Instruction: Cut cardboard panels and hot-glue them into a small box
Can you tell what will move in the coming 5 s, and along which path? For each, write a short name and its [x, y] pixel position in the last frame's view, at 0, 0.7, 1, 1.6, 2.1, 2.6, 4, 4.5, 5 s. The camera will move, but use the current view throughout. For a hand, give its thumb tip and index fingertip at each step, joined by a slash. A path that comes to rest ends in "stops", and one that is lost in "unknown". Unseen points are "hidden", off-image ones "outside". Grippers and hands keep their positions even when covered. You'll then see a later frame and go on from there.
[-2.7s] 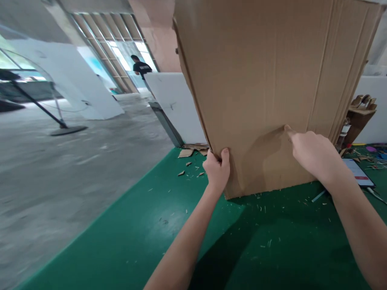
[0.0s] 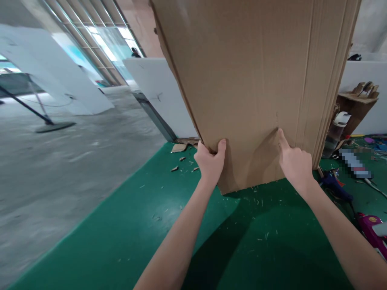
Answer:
small metal scissors: [279, 130] [280, 143] [279, 143] [279, 146] [277, 159] [277, 153] [277, 163] [277, 168] [277, 169]
right hand: [288, 154]/[282, 128] [290, 170]/[282, 144] [288, 168]/[281, 144] [289, 172]/[280, 147] [288, 180]/[279, 161] [287, 176]/[279, 153] [289, 184]/[278, 164] [289, 191]/[278, 170] [289, 191]/[278, 171]

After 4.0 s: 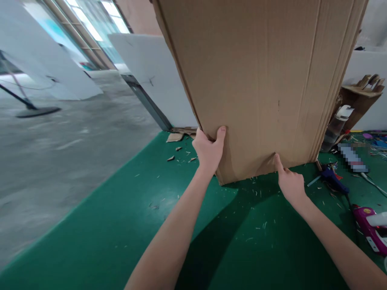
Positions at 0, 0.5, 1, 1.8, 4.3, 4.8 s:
large brown cardboard sheet: [259, 77] [257, 77] [258, 78] [258, 78] [202, 28] [207, 96]
small metal scissors: [276, 155] [276, 160] [276, 162] [275, 171] outside [365, 140]
left hand: [222, 128]/[212, 127] [223, 127]/[213, 125] [223, 127]/[213, 126] [223, 126]/[213, 126] [28, 130]/[71, 123] [123, 148]/[129, 141]
right hand: [287, 176]/[277, 156] [287, 183]/[277, 162] [286, 184]/[277, 164] [286, 190]/[276, 172] [375, 138]/[371, 139] [344, 132]/[350, 127]

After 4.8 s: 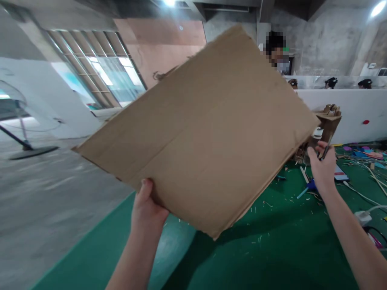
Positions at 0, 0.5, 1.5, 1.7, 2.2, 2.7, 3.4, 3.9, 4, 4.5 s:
large brown cardboard sheet: [209, 133] [234, 126] [221, 103] [228, 104] [225, 106] [224, 107] [223, 111] [222, 113] stops
small metal scissors: [324, 153] [297, 164] [309, 147] [308, 148] [266, 160] [264, 159] [263, 157] [260, 157] [259, 158] [262, 159]
left hand: [150, 177]/[152, 172] [198, 191]/[201, 187] [203, 194]/[200, 189] [210, 195]/[207, 189] [211, 194]/[207, 189] [211, 194]/[209, 188] [194, 160]/[184, 148] [195, 159]/[184, 150] [195, 158]/[184, 150] [193, 157]/[184, 153]
right hand: [308, 149]/[314, 144] [285, 166]/[289, 159] [299, 150]/[301, 143] [304, 151]/[308, 143] [268, 169]/[265, 172] [266, 167]/[264, 166] [266, 165]/[264, 165] [262, 169]/[261, 158] [261, 169]/[260, 159] [263, 167]/[259, 164]

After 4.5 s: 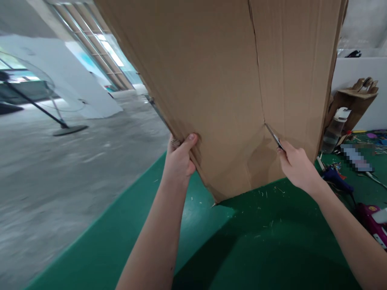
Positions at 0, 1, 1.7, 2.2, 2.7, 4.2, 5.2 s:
small metal scissors: [278, 142] [276, 142] [275, 144] [274, 144] [273, 151] [279, 148] [322, 127]
right hand: [279, 151]/[274, 147] [277, 152]/[276, 154] [275, 154]/[274, 158] [274, 154]/[272, 157] [274, 162]/[273, 164] [279, 158]/[276, 160] [316, 125]/[324, 120]

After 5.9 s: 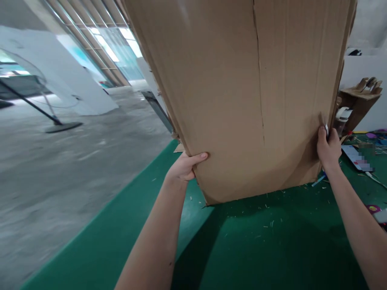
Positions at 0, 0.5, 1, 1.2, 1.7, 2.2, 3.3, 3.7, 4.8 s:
large brown cardboard sheet: [243, 93] [244, 93] [246, 89] [247, 82] [251, 81] [249, 81] [241, 85] stops
small metal scissors: [327, 130] [327, 129] [329, 130] [344, 129] [340, 122] [280, 128] [275, 124] [274, 123] [272, 122]
left hand: [208, 156]/[208, 145] [207, 156]/[207, 142] [211, 152]/[210, 142] [208, 147]/[201, 137] [207, 144]/[203, 137] [213, 142]/[210, 131] [215, 147]/[212, 134] [216, 146]/[213, 135] [216, 146]/[212, 132]
right hand: [320, 128]/[322, 137] [323, 128]/[321, 137] [323, 129]/[327, 139] [328, 129]/[328, 135] [333, 128]/[341, 115] [284, 149]/[278, 127] [281, 148]/[275, 127] [280, 145]/[273, 125] [278, 145]/[271, 124]

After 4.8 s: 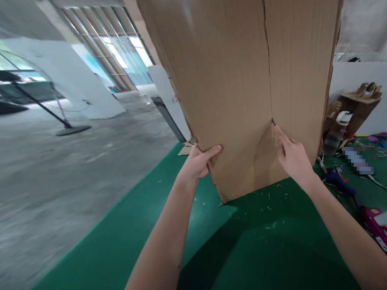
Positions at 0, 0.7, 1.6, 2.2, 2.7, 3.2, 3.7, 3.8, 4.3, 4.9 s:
large brown cardboard sheet: [245, 89] [251, 87] [249, 90] [248, 92] [248, 96] [245, 96] [243, 97] [244, 96] [244, 96] [244, 100]
small metal scissors: [275, 126] [277, 127] [276, 133] [276, 138] [275, 141] [274, 141] [274, 147] [273, 144] [274, 149] [274, 149]
right hand: [280, 147]/[273, 127] [282, 147]/[277, 128] [279, 153]/[275, 134] [280, 157]/[275, 138] [279, 160]/[275, 142] [277, 156]/[273, 140] [278, 163]/[274, 147] [277, 160]/[273, 144] [279, 166]/[274, 151] [277, 165]/[274, 149]

